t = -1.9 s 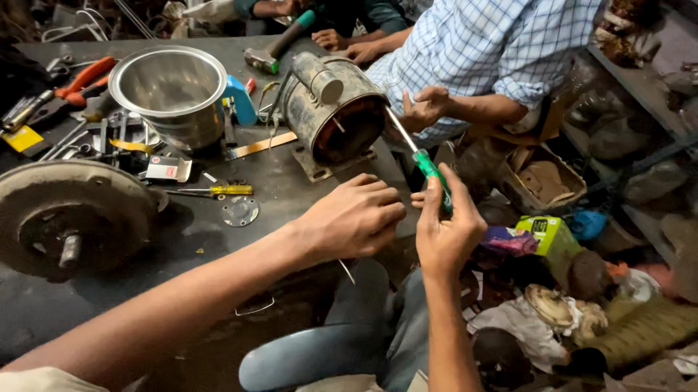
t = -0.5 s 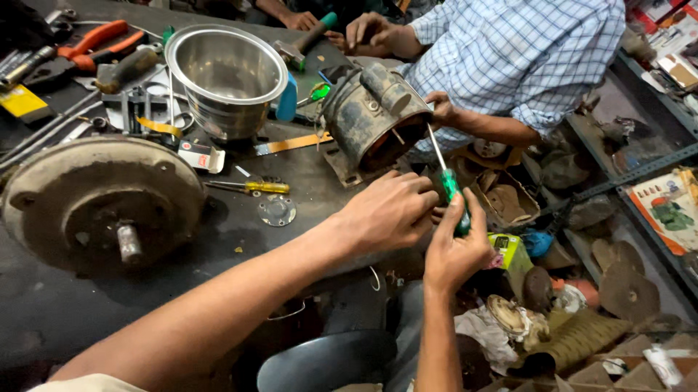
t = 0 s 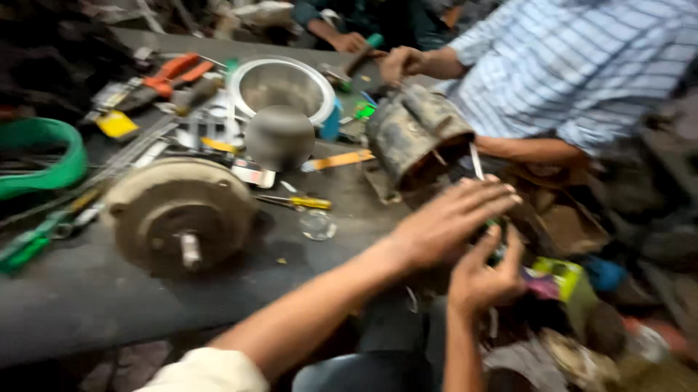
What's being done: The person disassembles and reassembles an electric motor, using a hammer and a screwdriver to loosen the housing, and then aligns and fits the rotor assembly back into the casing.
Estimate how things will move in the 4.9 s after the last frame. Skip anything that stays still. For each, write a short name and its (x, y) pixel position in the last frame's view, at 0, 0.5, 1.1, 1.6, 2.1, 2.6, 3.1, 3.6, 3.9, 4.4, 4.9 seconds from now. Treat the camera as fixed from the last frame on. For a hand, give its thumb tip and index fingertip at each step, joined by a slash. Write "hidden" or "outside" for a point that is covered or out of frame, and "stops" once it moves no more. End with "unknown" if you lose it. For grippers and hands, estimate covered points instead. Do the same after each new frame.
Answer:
green-handled screwdriver: (484, 196) (483, 212) (483, 195) (490, 197) (514, 214) (530, 187) (531, 188) (523, 189) (527, 197) (524, 190) (525, 191)
hammer with green grip: (357, 61) (357, 61) (357, 61) (361, 38) (433, 140) (550, 303) (536, 295) (534, 300) (537, 321) (534, 322) (529, 324)
left hand: (489, 235)/(516, 197) (471, 237)/(505, 224) (472, 248)/(498, 227) (473, 240)/(503, 226) (489, 228)/(528, 220) (507, 200)/(550, 187) (503, 201)/(552, 187) (504, 203)/(548, 189) (504, 209)/(551, 199) (498, 205)/(550, 193) (497, 206)/(551, 194)
right hand: (495, 226)/(507, 221) (489, 258)/(510, 246) (371, 42)/(357, 26) (362, 56)/(337, 49) unknown

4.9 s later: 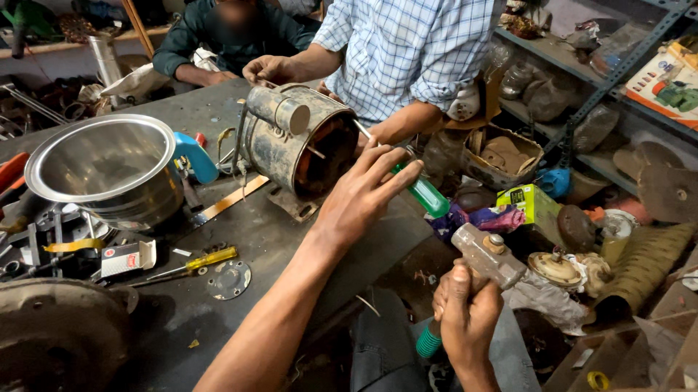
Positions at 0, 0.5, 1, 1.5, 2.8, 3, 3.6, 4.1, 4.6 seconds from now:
green-handled screwdriver: (400, 169) (400, 171) (405, 170) (396, 172) (393, 169) (391, 170) (397, 185) (397, 183) (390, 182)
hammer with green grip: (464, 292) (449, 279) (461, 271) (466, 287) (480, 292) (479, 292) (461, 245) (456, 236) (441, 245)
left hand: (386, 192)/(420, 162) (385, 193)/(416, 162) (388, 191)/(417, 162) (387, 196)/(418, 166) (382, 194)/(406, 159) (379, 194)/(405, 158) (390, 208)/(425, 186) (387, 198)/(424, 176) (392, 195)/(418, 171)
right hand: (458, 267)/(445, 271) (443, 255)/(432, 266) (461, 251)/(457, 274) (469, 260)/(459, 271) (475, 269)/(463, 294) (474, 267)/(462, 293) (426, 225)/(437, 214) (423, 213)/(434, 205) (417, 225)/(426, 230)

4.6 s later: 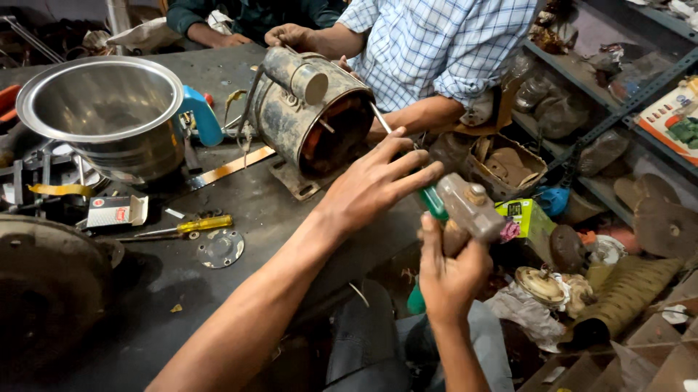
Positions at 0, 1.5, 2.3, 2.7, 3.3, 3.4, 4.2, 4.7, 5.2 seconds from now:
green-handled screwdriver: (414, 169) (414, 160) (286, 240) (199, 223) (177, 244) stops
hammer with green grip: (450, 245) (468, 285) (418, 254) (354, 210) (358, 225) stops
left hand: (406, 186)/(438, 164) (416, 196)/(447, 170) (279, 258)/(297, 232) (178, 280)/(216, 223) (401, 222)/(404, 212) (426, 205)/(435, 193) (524, 354)/(531, 311) outside outside
right hand: (430, 220)/(438, 227) (460, 258)/(450, 263) (373, 259)/(375, 229) (331, 244)/(321, 218) (282, 339)/(219, 303) (291, 341)/(219, 318) outside (361, 210)/(369, 183) (344, 244)/(351, 218)

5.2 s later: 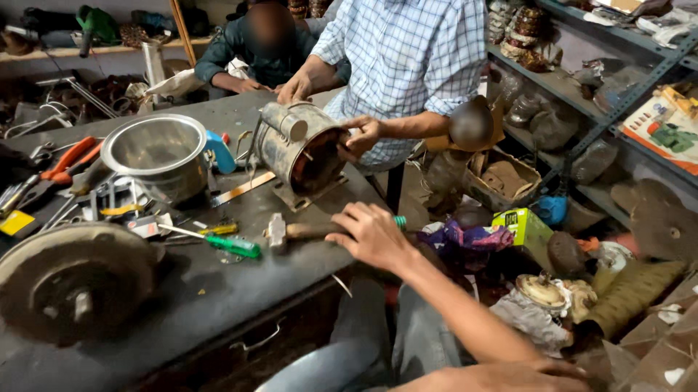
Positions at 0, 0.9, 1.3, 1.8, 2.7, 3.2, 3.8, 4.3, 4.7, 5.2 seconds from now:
left hand: outside/(560, 383) (298, 245)/(291, 231) (290, 243)/(285, 233) (287, 240)/(281, 229) (302, 185)/(273, 150) (302, 190)/(271, 152) (307, 197)/(270, 153) (309, 197)/(272, 154) (307, 197)/(272, 154) (306, 214)/(265, 174)
right hand: (331, 240)/(337, 220) (352, 167)/(353, 146) (348, 158)/(353, 141) (345, 155)/(354, 145) (332, 167)/(354, 163) (335, 165)/(349, 166) (340, 175)/(356, 167) (342, 155)/(349, 158) (343, 161)/(351, 164) (355, 97)/(333, 112)

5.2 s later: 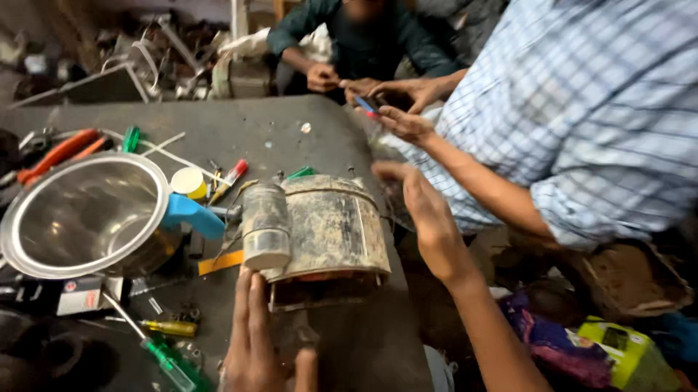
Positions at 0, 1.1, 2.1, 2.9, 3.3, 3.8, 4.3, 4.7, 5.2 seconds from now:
long thin metal bolt: (117, 332) (117, 332) (117, 332) (117, 332) (117, 332) (111, 338) (104, 344) outside outside
left hand: (301, 336)/(249, 279) (294, 330)/(248, 270) (293, 336)/(230, 277) outside outside outside outside outside outside/(161, 388)
right hand: (416, 181)/(380, 177) (343, 158)/(348, 172) (323, 152)/(321, 170) (431, 215)/(354, 194) outside/(297, 372) (118, 368)/(101, 350) (89, 376)/(120, 355) outside outside

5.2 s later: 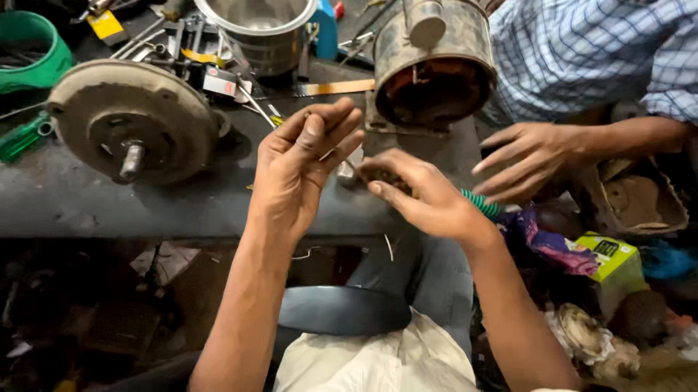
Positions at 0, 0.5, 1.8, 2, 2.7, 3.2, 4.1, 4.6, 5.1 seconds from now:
long thin metal bolt: (351, 161) (365, 151) (386, 145) (382, 148) (380, 145) (376, 149) outside outside outside
left hand: (311, 120)/(332, 111) (341, 122)/(356, 111) (364, 135)/(366, 127) (358, 128)/(362, 131) (353, 124)/(351, 130) (347, 125)/(346, 133) (299, 139)/(289, 134) (303, 171)/(295, 167) (303, 171)/(297, 168)
right hand: (375, 190)/(364, 169) (381, 180)/(383, 161) (396, 158)/(397, 149) (398, 158)/(398, 150) (396, 159)/(399, 145) (397, 159)/(400, 149) outside outside outside

